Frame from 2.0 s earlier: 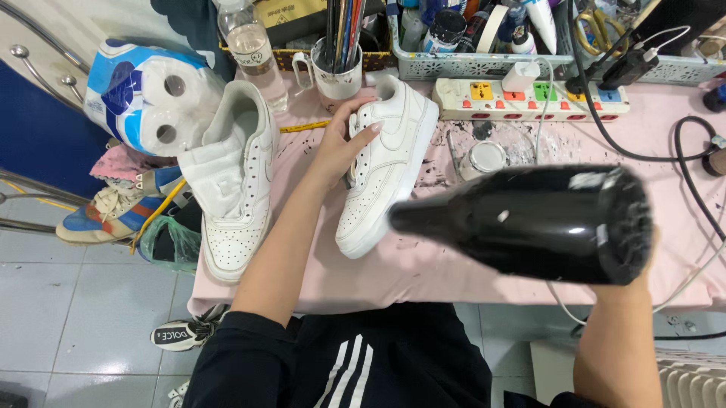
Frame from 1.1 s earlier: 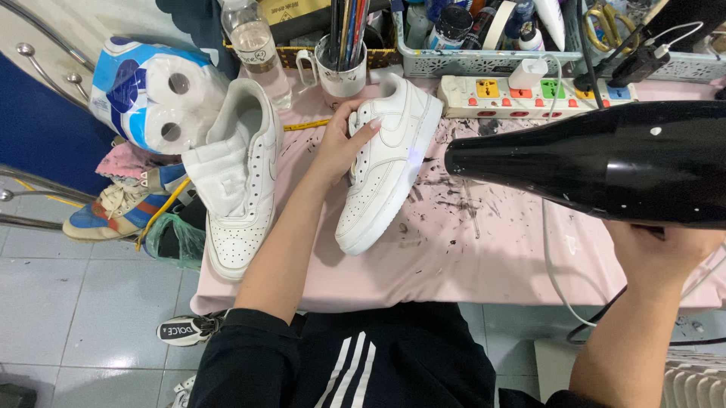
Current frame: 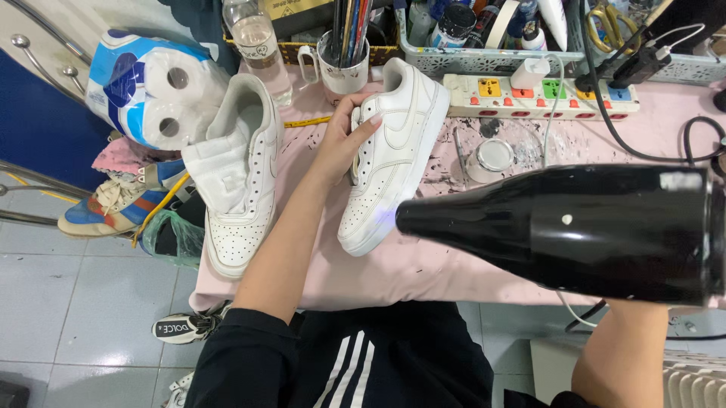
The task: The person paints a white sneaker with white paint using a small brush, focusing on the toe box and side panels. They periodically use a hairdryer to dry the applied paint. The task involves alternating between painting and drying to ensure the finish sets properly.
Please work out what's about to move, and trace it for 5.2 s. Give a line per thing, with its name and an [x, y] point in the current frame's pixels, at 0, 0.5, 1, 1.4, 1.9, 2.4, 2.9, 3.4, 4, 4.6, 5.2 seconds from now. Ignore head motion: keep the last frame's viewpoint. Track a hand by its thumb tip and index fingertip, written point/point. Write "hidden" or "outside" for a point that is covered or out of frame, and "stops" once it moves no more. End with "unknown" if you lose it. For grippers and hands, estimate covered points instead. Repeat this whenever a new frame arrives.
black hairdryer: [590, 231] [602, 205] [622, 184] [624, 186] [597, 203] [593, 201] [609, 161] [632, 128] [653, 93] [614, 105] [547, 194]
right hand: [600, 210]/[651, 182] [587, 217]/[637, 191] [591, 215]/[622, 202] [594, 213]/[620, 205] [588, 209]/[629, 184] [594, 222]/[644, 187] [580, 204]/[608, 201] [605, 187]/[633, 177] [617, 155]/[649, 144] [595, 161]/[617, 148] [559, 223]/[589, 198]

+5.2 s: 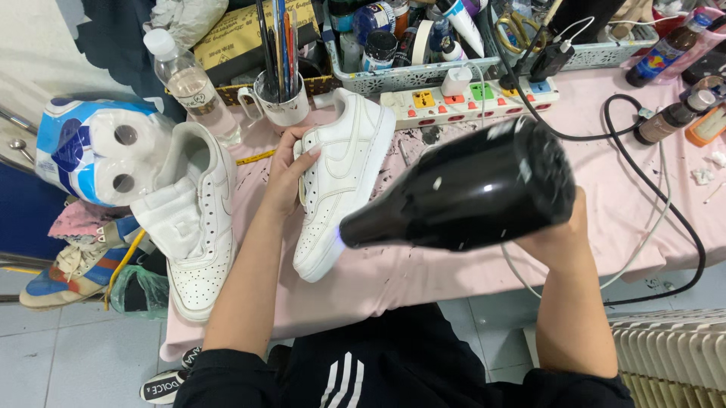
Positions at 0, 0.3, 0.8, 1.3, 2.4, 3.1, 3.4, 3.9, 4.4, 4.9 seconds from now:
black hairdryer: [476, 189] [477, 190] [506, 155] [509, 181] [550, 75] [487, 209] [532, 157] [558, 110] [498, 178] [546, 129]
right hand: [492, 214]/[510, 187] [503, 203]/[513, 186] [505, 190]/[524, 178] [510, 197]/[538, 170] [541, 139]/[558, 120] [502, 208]/[534, 168] [521, 188]/[547, 168] [548, 155]/[567, 151] [492, 208]/[513, 194] [532, 177]/[551, 172]

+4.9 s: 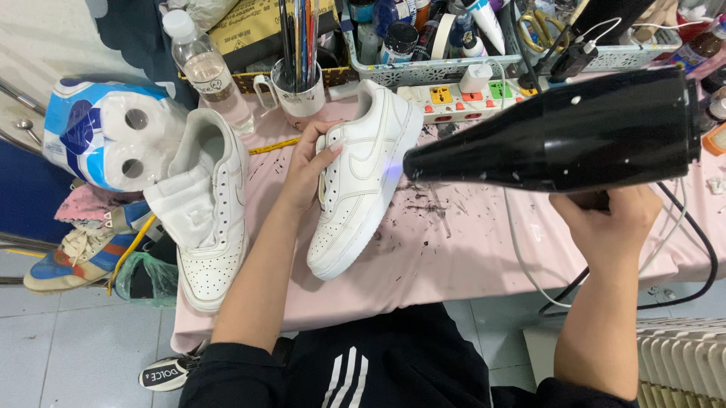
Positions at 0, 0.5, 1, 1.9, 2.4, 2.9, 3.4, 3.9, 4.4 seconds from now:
black hairdryer: [576, 135] [561, 133] [529, 177] [538, 191] [585, 128] [564, 103] [531, 127] stops
small paintbrush: [436, 193] [436, 193] [436, 193] [436, 193] [436, 193] [436, 193] [436, 193] [443, 199] [471, 200]
left hand: [340, 148]/[338, 133] [341, 148]/[339, 132] [340, 145]/[337, 131] [340, 147]/[338, 131] [339, 148]/[337, 133] [335, 142]/[335, 129] [335, 146]/[336, 135] [356, 131]/[359, 123] [355, 133]/[359, 125]
right hand: [557, 184]/[578, 180] [547, 178]/[570, 168] [519, 215]/[537, 202] [526, 217]/[557, 194] [567, 177]/[590, 170] [548, 155]/[559, 150] [511, 169]/[526, 164] [433, 218]/[441, 187] [462, 220]/[453, 206]

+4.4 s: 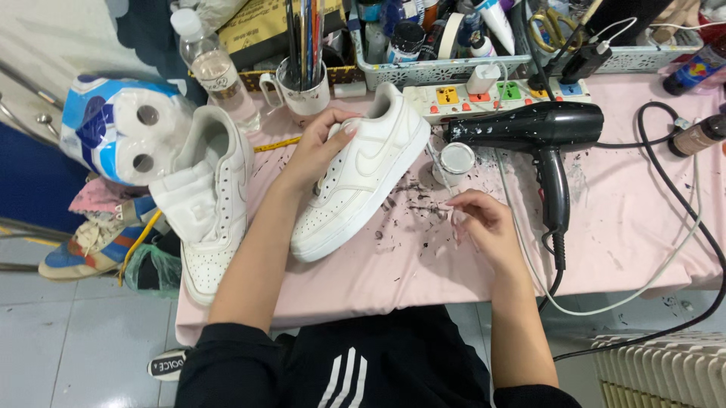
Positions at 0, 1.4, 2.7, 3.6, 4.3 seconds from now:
small paintbrush: [450, 193] [487, 135] [432, 141] [431, 137] [439, 132]
left hand: [355, 129]/[359, 122] [361, 139]/[361, 122] [362, 146]/[356, 121] stops
right hand: [461, 219]/[453, 205] [482, 140]/[493, 151] [469, 147]/[475, 159] [464, 146]/[468, 157] [469, 137]/[473, 147]

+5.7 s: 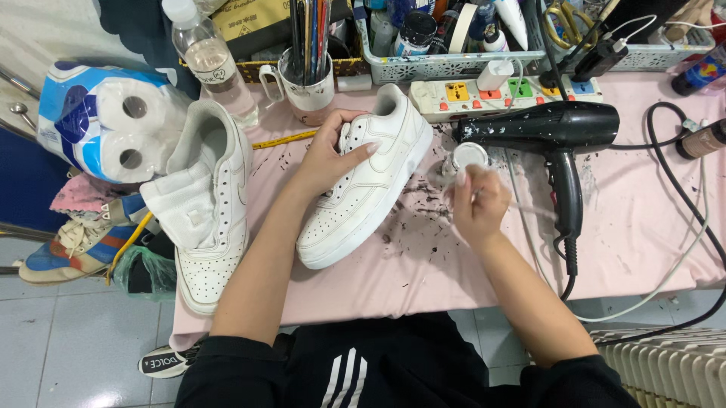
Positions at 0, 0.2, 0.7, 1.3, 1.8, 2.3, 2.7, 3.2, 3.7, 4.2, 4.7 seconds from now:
small paintbrush: [488, 195] [480, 186] [488, 201] [490, 195] [502, 176] [506, 171] [500, 194] [497, 198] [498, 188] [495, 188] [494, 181]
right hand: [463, 175]/[469, 186] [469, 176]/[474, 187] [466, 182]/[471, 194] [468, 176]/[475, 190] [484, 158]/[489, 170] [488, 157]/[493, 170] [476, 175]/[485, 185] [468, 184]/[477, 190] [473, 172]/[482, 179] [473, 175]/[483, 181] [475, 167]/[484, 175]

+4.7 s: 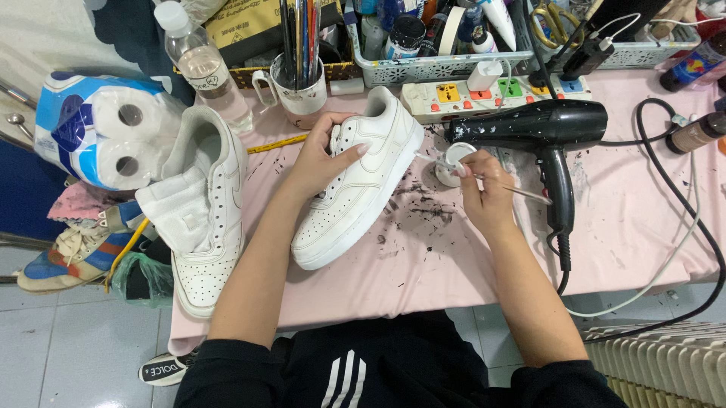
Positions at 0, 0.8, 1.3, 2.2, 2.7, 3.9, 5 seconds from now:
small paintbrush: [483, 178] [488, 176] [476, 202] [498, 148] [549, 147] [425, 258] [453, 223]
right hand: [464, 165]/[474, 172] [471, 162]/[478, 167] [455, 188]/[460, 198] [473, 142]/[486, 153] [523, 129]/[523, 149] [412, 240]/[420, 249] [441, 204]/[446, 214]

